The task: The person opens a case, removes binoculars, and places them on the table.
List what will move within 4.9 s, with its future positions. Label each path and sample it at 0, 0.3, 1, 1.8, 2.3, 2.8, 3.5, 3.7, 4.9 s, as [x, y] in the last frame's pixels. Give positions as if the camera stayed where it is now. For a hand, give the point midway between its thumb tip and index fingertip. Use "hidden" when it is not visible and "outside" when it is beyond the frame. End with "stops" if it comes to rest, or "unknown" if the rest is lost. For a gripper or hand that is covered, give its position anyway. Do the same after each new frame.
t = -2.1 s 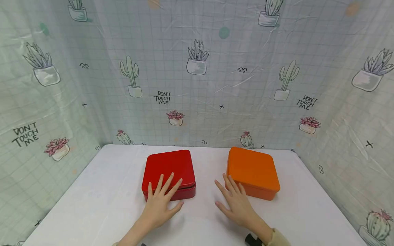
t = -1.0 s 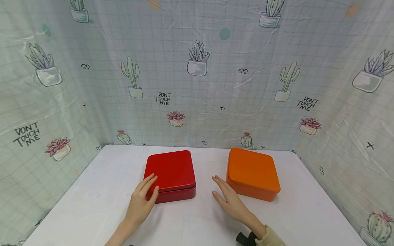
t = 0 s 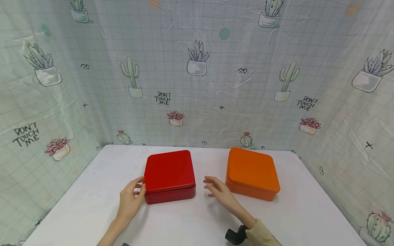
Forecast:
right hand: [203, 182] [203, 182] [200, 178] [195, 175] [194, 175] [193, 177] stops

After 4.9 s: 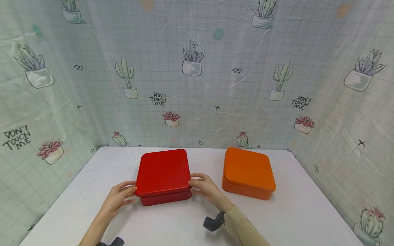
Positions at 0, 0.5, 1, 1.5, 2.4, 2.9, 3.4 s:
red square tin lid: [163, 172] [160, 173] [154, 176] [149, 178] [140, 179] [135, 180] [129, 182]
left hand: [134, 185] [130, 187] [123, 190] [117, 191] [104, 192] [98, 193] [92, 194]
right hand: [188, 178] [185, 181] [180, 185] [175, 188] [168, 189] [162, 192] [156, 197]

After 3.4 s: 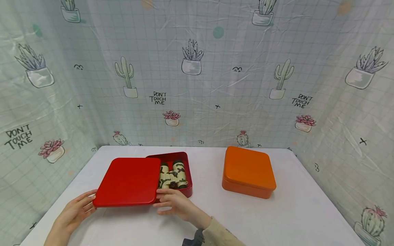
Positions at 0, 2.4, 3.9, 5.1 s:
red square tin lid: [129, 181] [110, 190] stops
left hand: [92, 194] [73, 200] [65, 203] [64, 197]
right hand: [156, 196] [135, 197] unknown

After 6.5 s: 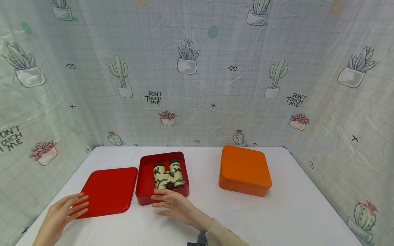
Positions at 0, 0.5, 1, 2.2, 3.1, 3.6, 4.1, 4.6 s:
left hand: [81, 194] [96, 193] [117, 190] [145, 188] [150, 191] stops
right hand: [156, 194] [162, 195] [171, 188] [176, 182] [171, 179] [168, 179] [164, 179] [164, 181]

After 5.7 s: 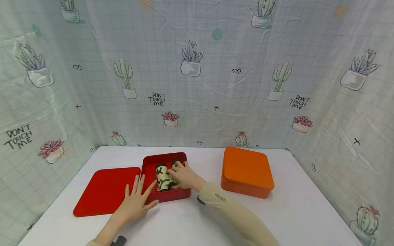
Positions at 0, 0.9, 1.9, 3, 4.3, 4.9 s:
camouflage binoculars: [171, 176] [172, 175] [174, 174] [173, 172] [182, 172] [191, 170]
right hand: [167, 181] [167, 180] [170, 177] [169, 174] [179, 174] [187, 172]

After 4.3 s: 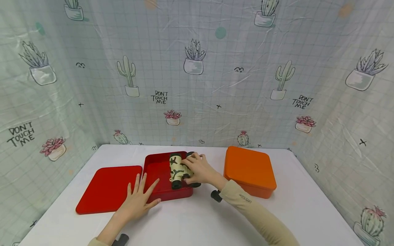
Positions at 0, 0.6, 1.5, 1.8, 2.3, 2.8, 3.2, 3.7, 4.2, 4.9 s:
camouflage binoculars: [184, 170] [193, 168] [204, 167] [207, 165] [209, 164] [209, 166] stops
right hand: [181, 172] [189, 171] [200, 168] [204, 166] [206, 165] [205, 167] stops

